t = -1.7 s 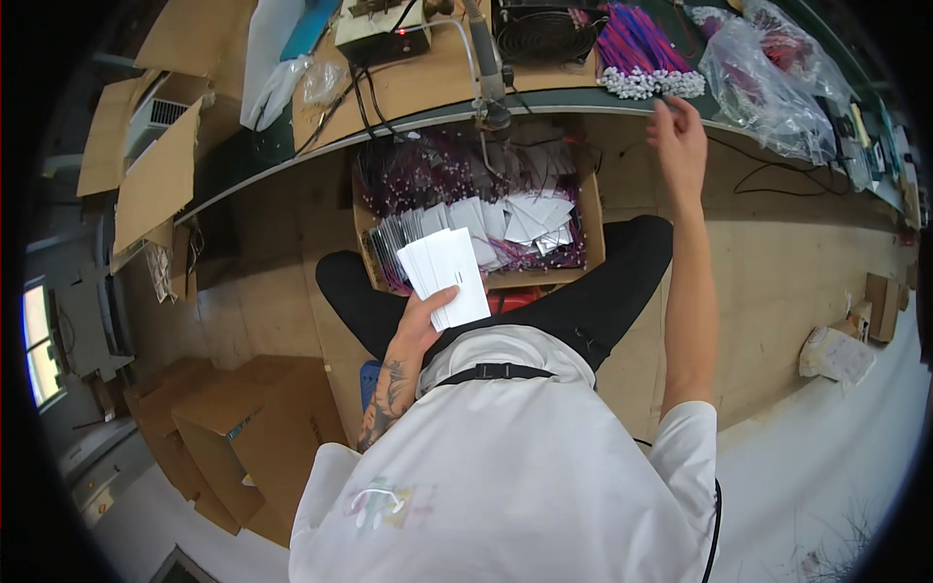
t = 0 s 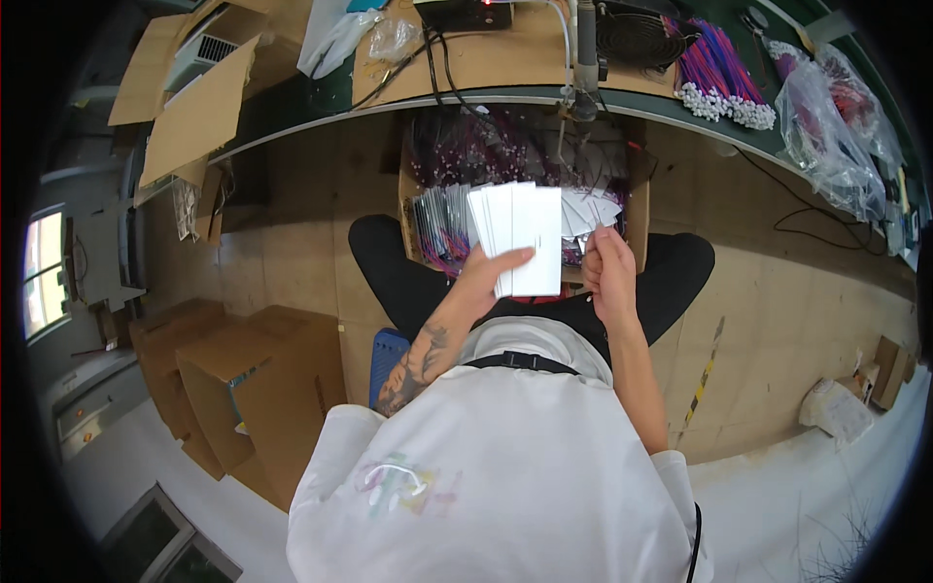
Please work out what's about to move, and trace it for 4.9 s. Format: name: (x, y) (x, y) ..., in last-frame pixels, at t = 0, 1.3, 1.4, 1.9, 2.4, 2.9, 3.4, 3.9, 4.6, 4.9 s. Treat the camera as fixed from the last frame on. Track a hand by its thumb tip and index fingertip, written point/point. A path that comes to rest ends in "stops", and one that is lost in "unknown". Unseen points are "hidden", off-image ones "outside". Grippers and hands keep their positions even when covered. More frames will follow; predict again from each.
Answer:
stack of white panels: (518, 238) (551, 177) (551, 176) (550, 184) (546, 184) (545, 185) (544, 185) (544, 188) (518, 225) (468, 256)
white rectangular panel: (536, 240) (581, 178) (581, 177) (579, 185) (576, 186) (574, 186) (574, 187) (575, 189) (556, 222) (577, 201)
red and blue wire with connector: (599, 223) (608, 193) (608, 193) (604, 201) (605, 203) (604, 204) (604, 204) (603, 206) (579, 237) (589, 206)
left hand: (532, 256)/(529, 232) (573, 200)/(575, 175) (573, 199)/(575, 173) (571, 207)/(573, 181) (571, 208)/(568, 179) (568, 209)/(569, 181) (566, 209)/(570, 182) (565, 213)/(569, 185) (541, 241)/(537, 225) (492, 260)/(494, 252)
right hand: (607, 233)/(598, 250) (615, 201)/(614, 222) (614, 200)/(615, 219) (611, 207)/(608, 226) (615, 202)/(610, 230) (615, 204)/(607, 230) (614, 203)/(610, 230) (614, 206)/(612, 233) (576, 258)/(573, 261) (586, 195)/(586, 205)

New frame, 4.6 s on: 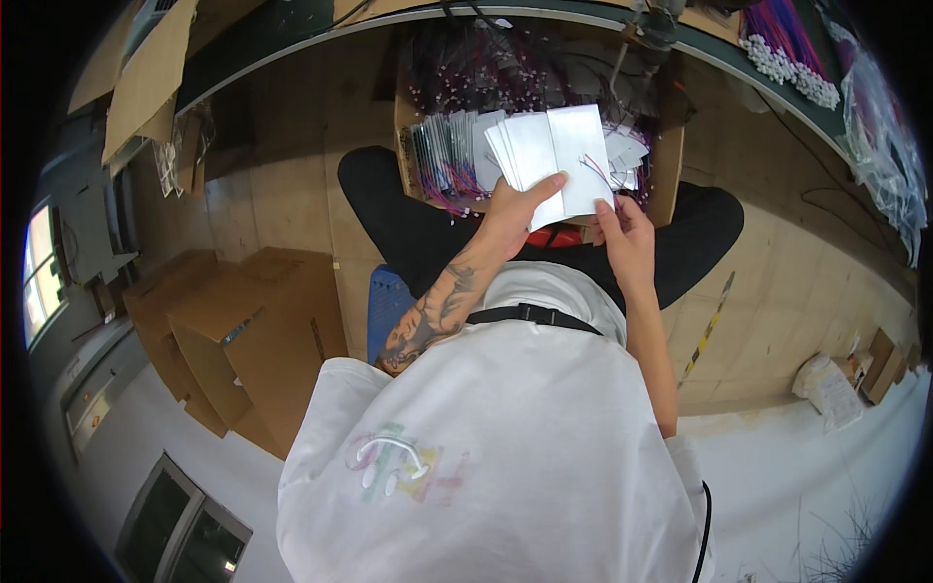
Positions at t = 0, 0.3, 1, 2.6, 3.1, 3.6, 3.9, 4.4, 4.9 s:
stack of white panels: (536, 160) (475, 192) (493, 187) (574, 227) (550, 226) (566, 145) (584, 132) (590, 117) (592, 118)
white rectangular panel: (582, 160) (600, 136) hidden hidden hidden hidden hidden hidden hidden
white rectangular panel: hidden (487, 193) (507, 186) (588, 235) (565, 234) (588, 151) (613, 136) (624, 120) (628, 120)
red and blue wire with connector: (606, 179) (614, 143) hidden hidden hidden hidden hidden hidden hidden
red and blue wire with connector: hidden hidden hidden hidden (629, 177) (629, 169) (656, 159) (665, 143) (667, 146)
left hand: (564, 181)/(558, 161) (504, 198)/(505, 188) (511, 204)/(518, 174) (578, 252)/(587, 224) (561, 254)/(573, 219) (589, 170)/(587, 140) (605, 168)/(605, 129) (614, 154)/(616, 117) (616, 156)/(618, 118)
right hand: (602, 203)/(597, 205) (611, 131)/(610, 141) (719, 138)/(714, 131) (611, 238)/(590, 222) (651, 174)/(627, 166) (642, 168)/(631, 189) (656, 156)/(650, 179) (666, 142)/(661, 163) (669, 145)/(666, 163)

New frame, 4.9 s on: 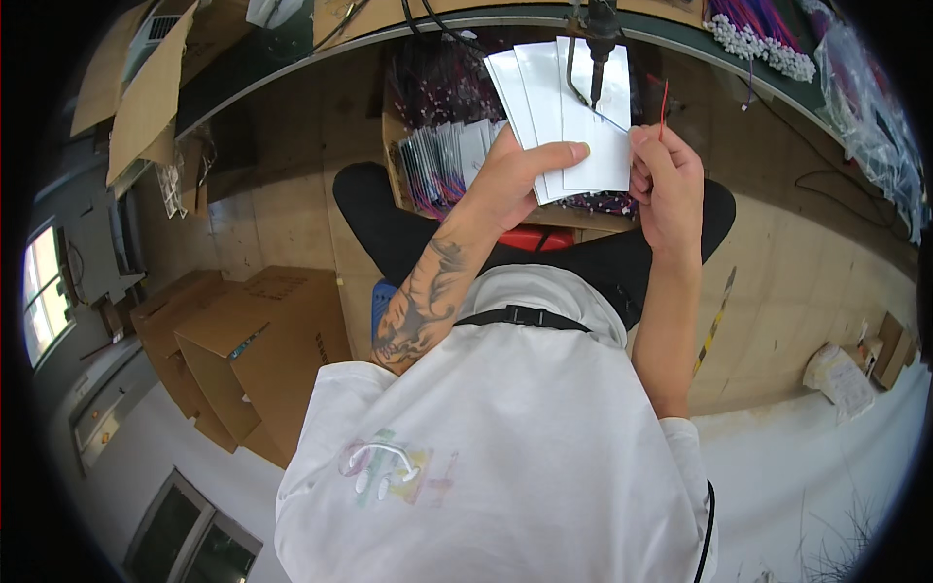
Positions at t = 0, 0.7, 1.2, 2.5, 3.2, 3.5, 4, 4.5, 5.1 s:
stack of white panels: (560, 117) (555, 127) (550, 118) (550, 129) (459, 198) (453, 205) (493, 205) (534, 218) (537, 230)
white rectangular panel: hidden hidden hidden hidden (467, 196) (460, 203) (505, 204) (549, 221) (552, 236)
red and blue wire with connector: (637, 137) (637, 156) (626, 142) (620, 146) hidden hidden hidden hidden hidden
red and blue wire with connector: hidden hidden hidden hidden hidden hidden (748, 78) (712, 104) (659, 144)
left hand: (585, 151)/(587, 115) (580, 159)/(582, 123) (576, 154)/(578, 115) (574, 163)/(574, 127) (487, 207)/(488, 191) (482, 214)/(481, 194) (512, 224)/(518, 199) (537, 234)/(556, 211) (536, 252)/(553, 227)
right hand: (639, 135)/(638, 153) (646, 135)/(635, 160) (630, 129)/(625, 161) (628, 139)/(620, 167) (607, 123)/(609, 126) (595, 105)/(606, 111) (762, 107)/(741, 94) (568, 238)/(558, 233) (565, 206)/(552, 194)

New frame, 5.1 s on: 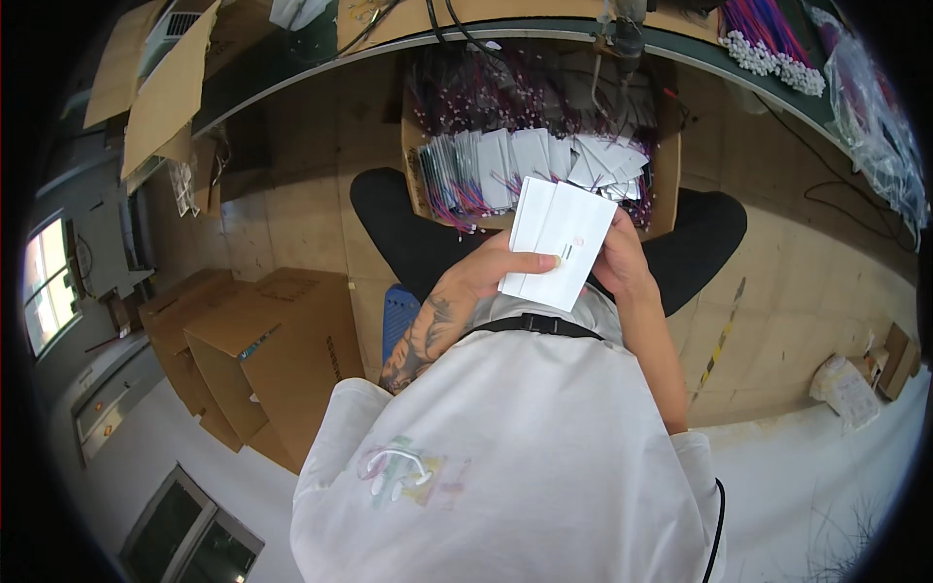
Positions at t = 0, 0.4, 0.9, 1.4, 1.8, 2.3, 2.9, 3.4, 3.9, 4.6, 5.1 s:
stack of white panels: (555, 240) (539, 199) (579, 142) (590, 126) (593, 126) (591, 132) (586, 141) (584, 133) (589, 124) (586, 141) (513, 206)
white rectangular panel: (570, 246) (554, 201) (602, 143) (614, 125) (617, 125) (614, 131) (611, 140) (605, 134) (611, 126) (607, 143) (598, 154)
red and blue wire with connector: (674, 157) (636, 186) (641, 163) (653, 144) (659, 142) (655, 149) (650, 167) (639, 169) (647, 163) (640, 174) (617, 167)
left hand: (554, 262)/(570, 237) (554, 221)/(569, 195) (601, 173)/(603, 139) (614, 158)/(616, 124) (615, 158)/(618, 127) (614, 162)/(616, 129) (605, 172)/(608, 138) (599, 164)/(602, 130) (605, 158)/(608, 127) (602, 168)/(605, 140) (538, 210)/(542, 211)
right hand: (582, 217)/(570, 205) (643, 183)/(628, 204) (652, 147)/(638, 181) (666, 127)/(649, 151) (671, 129)/(654, 150) (666, 130)/(652, 156) (671, 143)/(648, 174) (640, 143)/(638, 180) (648, 136)/(646, 176) (640, 154)/(637, 190) (615, 175)/(613, 178)

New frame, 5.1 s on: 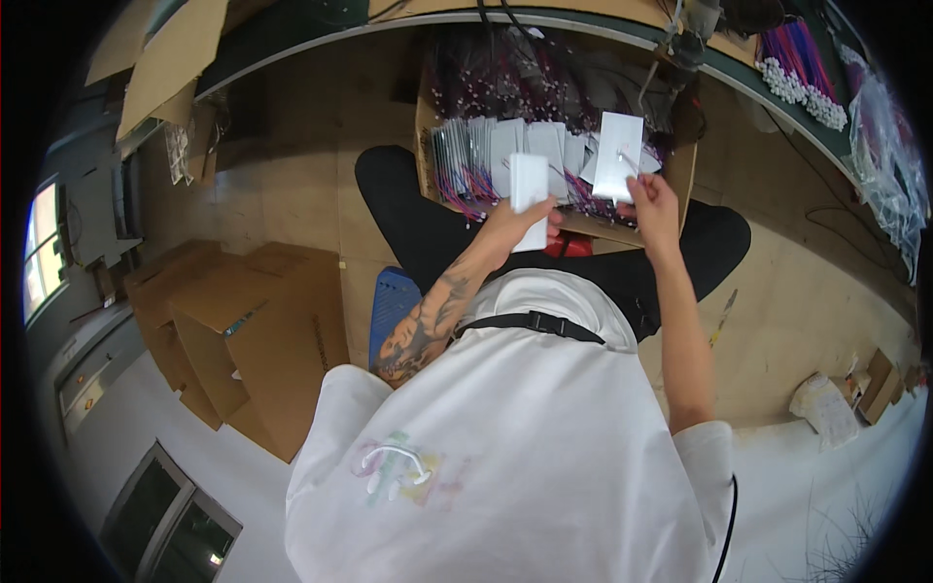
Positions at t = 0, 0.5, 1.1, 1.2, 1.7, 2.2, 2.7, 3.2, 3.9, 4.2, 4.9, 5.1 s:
stack of white panels: (529, 198) (487, 218) (524, 196) (527, 203) (590, 240) (594, 279) (574, 176) (622, 143) (627, 137) (626, 136) (636, 136) (638, 135)
white rectangular panel: (618, 156) (622, 135) hidden hidden hidden hidden hidden hidden hidden hidden hidden hidden
white rectangular panel: hidden hidden (533, 195) (536, 202) (601, 243) (603, 285) (588, 178) (642, 146) (646, 138) (645, 137) (653, 139) (655, 138)
red and blue wire with connector: hidden hidden hidden (788, 98) (745, 126) (692, 161) (631, 201) (681, 176) (690, 172) stops
left hand: (555, 205)/(557, 206) (501, 226)/(514, 210) (536, 208)/(538, 194) (543, 216)/(546, 201) (603, 259)/(616, 227) (589, 302)/(599, 277) (591, 210)/(597, 182) (641, 175)/(645, 147) (649, 169)/(652, 139) (648, 170)/(648, 138) (650, 170)/(656, 142) (651, 172)/(657, 141)
right hand: (633, 179)/(630, 181) (611, 136)/(618, 131) (788, 111)/(786, 108) (791, 113)/(787, 109) (621, 259)/(620, 254) (602, 240)/(587, 229) (648, 202)/(639, 209) (698, 172)/(684, 202) (706, 164)/(693, 195) (702, 164)/(691, 195) (685, 170)/(692, 205) (689, 169)/(696, 206)

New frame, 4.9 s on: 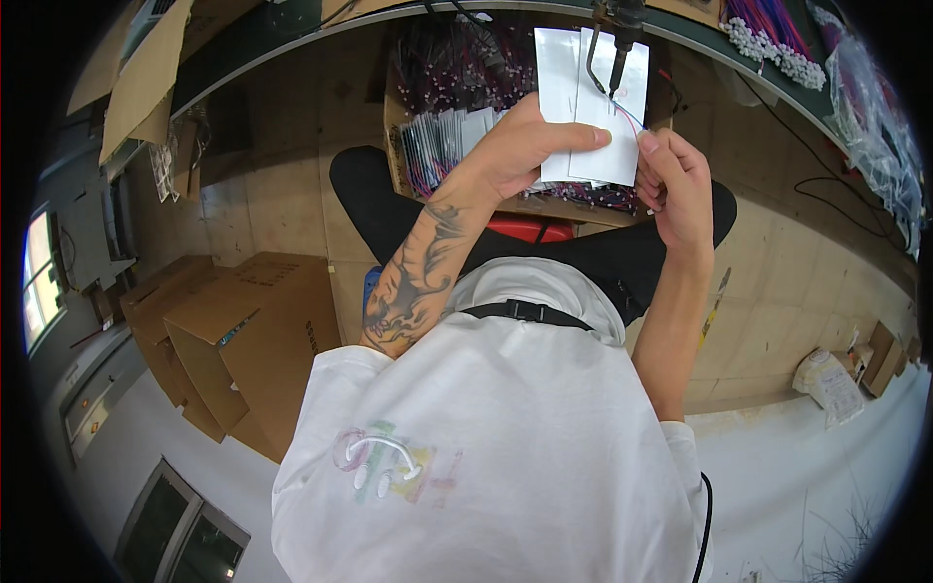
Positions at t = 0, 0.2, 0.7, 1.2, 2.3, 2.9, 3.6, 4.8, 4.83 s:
stack of white panels: (590, 106) (592, 105) (590, 113) (555, 141) (590, 111) (582, 118) (458, 194) (515, 203) (516, 202)
white rectangular panel: (609, 108) (611, 106) (609, 114) (572, 140) (607, 114) (601, 121) (588, 100) hidden hidden
red and blue wire with connector: (644, 138) (647, 135) (641, 141) (610, 176) (643, 154) (634, 156) hidden hidden hidden
left hand: (607, 139)/(615, 111) (608, 140)/(615, 109) (604, 146)/(611, 115) (574, 165)/(579, 141) (602, 142)/(609, 115) (598, 150)/(605, 119) (482, 196)/(489, 190) (522, 219)/(535, 201) (524, 220)/(538, 202)
right hand: (647, 136)/(660, 173) (652, 135)/(664, 173) (644, 142)/(659, 176) (616, 175)/(616, 204) (650, 138)/(662, 174) (641, 146)/(653, 179) (600, 115)/(603, 116) (767, 98)/(761, 92) (753, 111)/(747, 105)

